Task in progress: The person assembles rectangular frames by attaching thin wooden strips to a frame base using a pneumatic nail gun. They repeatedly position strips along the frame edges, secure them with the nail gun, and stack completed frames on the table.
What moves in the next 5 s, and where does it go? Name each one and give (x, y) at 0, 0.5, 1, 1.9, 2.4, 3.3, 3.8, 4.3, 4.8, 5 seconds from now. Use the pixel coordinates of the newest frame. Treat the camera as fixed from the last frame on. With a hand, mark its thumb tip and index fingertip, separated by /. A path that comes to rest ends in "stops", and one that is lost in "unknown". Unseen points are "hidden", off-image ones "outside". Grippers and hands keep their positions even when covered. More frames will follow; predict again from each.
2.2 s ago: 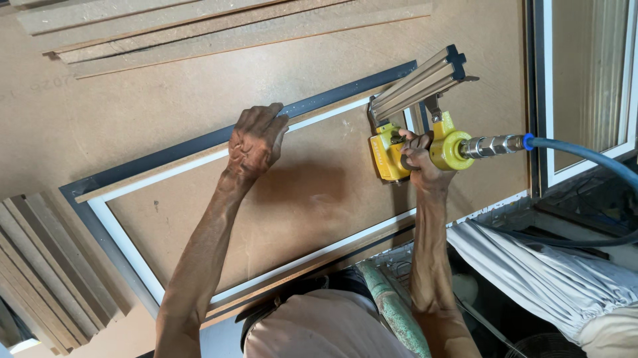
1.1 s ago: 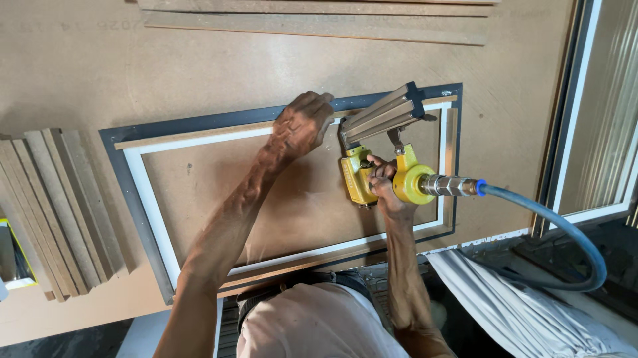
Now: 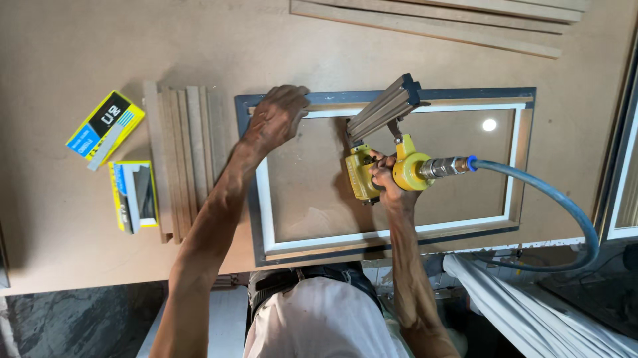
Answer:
yellow pneumatic nail gun: (385, 151) (366, 152) (375, 165) (372, 123) (369, 122) (330, 92) (323, 93) (328, 119) (316, 162) (316, 160)
short thin wooden strip: hidden hidden hidden (196, 146) (259, 149) (272, 155) (273, 152) (271, 147) (266, 154) (267, 153)
left hand: (302, 111)/(306, 102) (312, 112)/(318, 108) (315, 114)/(323, 106) (211, 148)/(202, 145) (269, 153)/(255, 141) (269, 157)/(261, 150) (271, 157)/(264, 150) (271, 161)/(262, 150) (276, 189)/(263, 186) (276, 188)/(262, 185)
right hand: (380, 170)/(390, 161) (362, 170)/(375, 159) (372, 182)/(385, 172) (377, 140)/(382, 131) (371, 139)/(376, 133) (350, 113)/(351, 106) (344, 112)/(345, 107) (349, 138)/(349, 135) (337, 178)/(341, 179) (336, 176)/(338, 174)

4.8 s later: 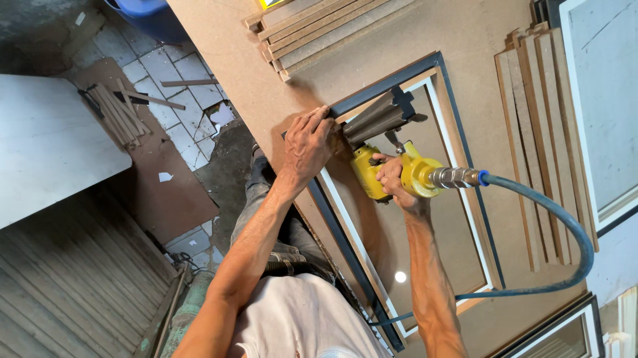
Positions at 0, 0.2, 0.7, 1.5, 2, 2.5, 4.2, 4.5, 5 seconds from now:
yellow pneumatic nail gun: (389, 154) (389, 154) (394, 172) outside (444, 345) stops
black and white rectangular frame: (404, 199) (404, 199) (405, 200) (373, 196) (387, 142) outside outside stops
black and white rectangular frame: (603, 109) (603, 109) (603, 109) (603, 109) (603, 109) (603, 109) (603, 109) (603, 109) (620, 116)
long thin wooden strip: (467, 179) (467, 179) (466, 181) (461, 180) (518, 116) outside hidden hidden hidden
short thin wooden strip: (364, 107) (364, 108) (369, 104) (317, 50) outside outside hidden hidden hidden
left hand: (330, 133)/(330, 119) (330, 133)/(330, 118) (323, 131)/(327, 118) (291, 80)/(290, 71) (286, 2)/outside outside outside (448, 28)/(458, 15) outside
right hand: (387, 179)/(392, 183) (388, 177)/(395, 177) (390, 201)/(396, 199) outside (371, 332)/(362, 315) (494, 132)/(483, 116) (494, 223)/(491, 223) (535, 266)/(532, 265) (604, 229)/(611, 235)

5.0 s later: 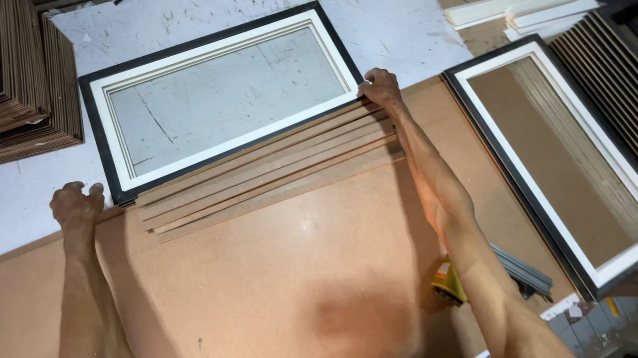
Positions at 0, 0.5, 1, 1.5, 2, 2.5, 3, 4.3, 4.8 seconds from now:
yellow pneumatic nail gun: (488, 278) (488, 278) (488, 278) (488, 278) (488, 278) (501, 270) (500, 269) (507, 279) (500, 271)
black and white rectangular frame: (224, 99) (224, 103) (228, 117) (260, 348) (295, 318) (297, 324) (272, 352) stops
long thin wooden strip: hidden hidden hidden hidden hidden hidden (279, 181) (380, 262) (263, 264)
left hand: (102, 179)/(83, 180) (111, 153)/(102, 169) (90, 190)/(91, 208) outside outside outside (275, 196)/(277, 184) (291, 271)/(300, 252) unknown
right hand: (351, 84)/(360, 71) (333, 53)/(345, 52) (373, 56)/(378, 66) (428, 298)/(436, 279) (495, 266)/(482, 259) (526, 245)/(527, 244) (497, 261)/(523, 250) (508, 262)/(541, 246) (508, 260)/(535, 239)

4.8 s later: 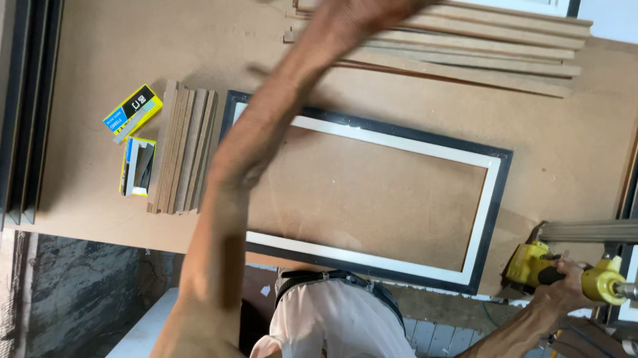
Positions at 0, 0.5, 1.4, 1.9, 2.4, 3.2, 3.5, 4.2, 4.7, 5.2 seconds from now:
yellow pneumatic nail gun: (568, 264) (562, 263) (560, 261) (586, 269) (544, 223) (506, 191) (500, 193) (428, 187) (433, 185) (376, 181)
long thin wooden strip: (412, 112) (302, 40) (358, 130) (354, 137) (351, 136) (340, 139) (339, 140) (386, 148) stops
right hand: (562, 265)/(606, 266) (568, 266)/(604, 264) (575, 259)/(577, 266) (563, 275)/(580, 277) (506, 242)/(516, 246) (487, 216)/(496, 216) (481, 224)/(495, 218) (426, 211)/(435, 208) (429, 216)/(443, 210) (383, 200)/(389, 197)

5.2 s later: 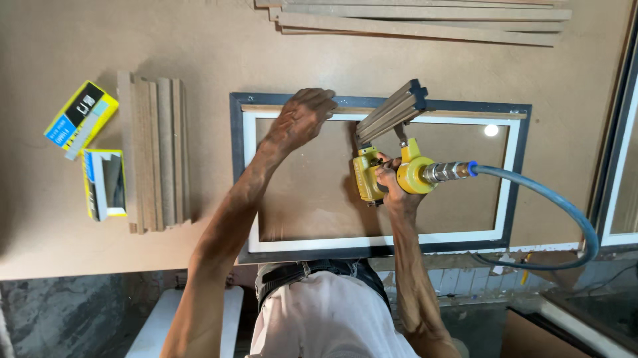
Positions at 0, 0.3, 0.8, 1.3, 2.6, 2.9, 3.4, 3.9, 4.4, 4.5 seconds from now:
yellow pneumatic nail gun: (391, 155) (350, 149) (356, 160) (383, 150) (350, 122) (302, 98) (292, 98) (295, 132) (287, 169) (288, 168)
long thin wooden strip: (384, 111) (376, 110) (366, 110) stops
short thin wooden strip: hidden hidden hidden (275, 162) (246, 147) (255, 143) (260, 143) (260, 136) stops
left hand: (327, 113)/(333, 106) (287, 109)/(294, 108) (298, 116)/(304, 112) (253, 122)/(256, 103) (242, 167)/(233, 157) (245, 166)/(237, 159) (251, 165)/(244, 159) (251, 170)/(243, 161) (255, 194)/(239, 192) (253, 200)/(240, 191)
right hand: (385, 170)/(391, 166) (343, 168)/(348, 165) (350, 175)/(357, 171) (383, 162)/(399, 150) (355, 137)/(362, 138) (318, 116)/(329, 113) (311, 112)/(317, 115) (313, 147)/(320, 148) (303, 182)/(317, 184) (307, 180)/(315, 181)

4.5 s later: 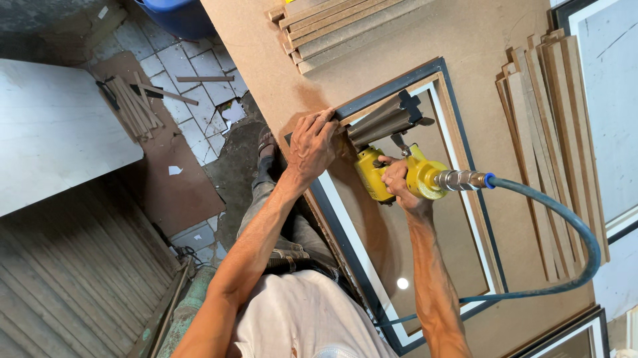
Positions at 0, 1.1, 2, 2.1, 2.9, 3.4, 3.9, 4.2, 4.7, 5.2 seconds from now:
yellow pneumatic nail gun: (394, 156) outside outside outside outside outside outside (460, 356) (466, 321) (465, 323)
black and white rectangular frame: (402, 204) (461, 125) (385, 232) (416, 220) stops
long thin wooden strip: (470, 181) (513, 182) (338, 272) (350, 261) stops
short thin wooden strip: (366, 111) hidden (437, 324) (454, 321) stops
long thin wooden strip: hidden hidden hidden hidden (461, 198) (445, 196) (447, 193) (448, 194) (435, 184) (433, 184)
left hand: (326, 137)/(332, 122) (459, 77)/(483, 46) (437, 319)/(439, 325) (503, 238)/(506, 241) (456, 201)/(469, 202) (439, 196)/(448, 195) (442, 188)/(451, 189) (458, 238)/(471, 235) (459, 246)/(466, 247) (457, 245)/(464, 248)
right hand: (390, 178)/(397, 186) outside outside outside outside outside outside outside (455, 323)/(464, 327) (453, 325)/(458, 330)

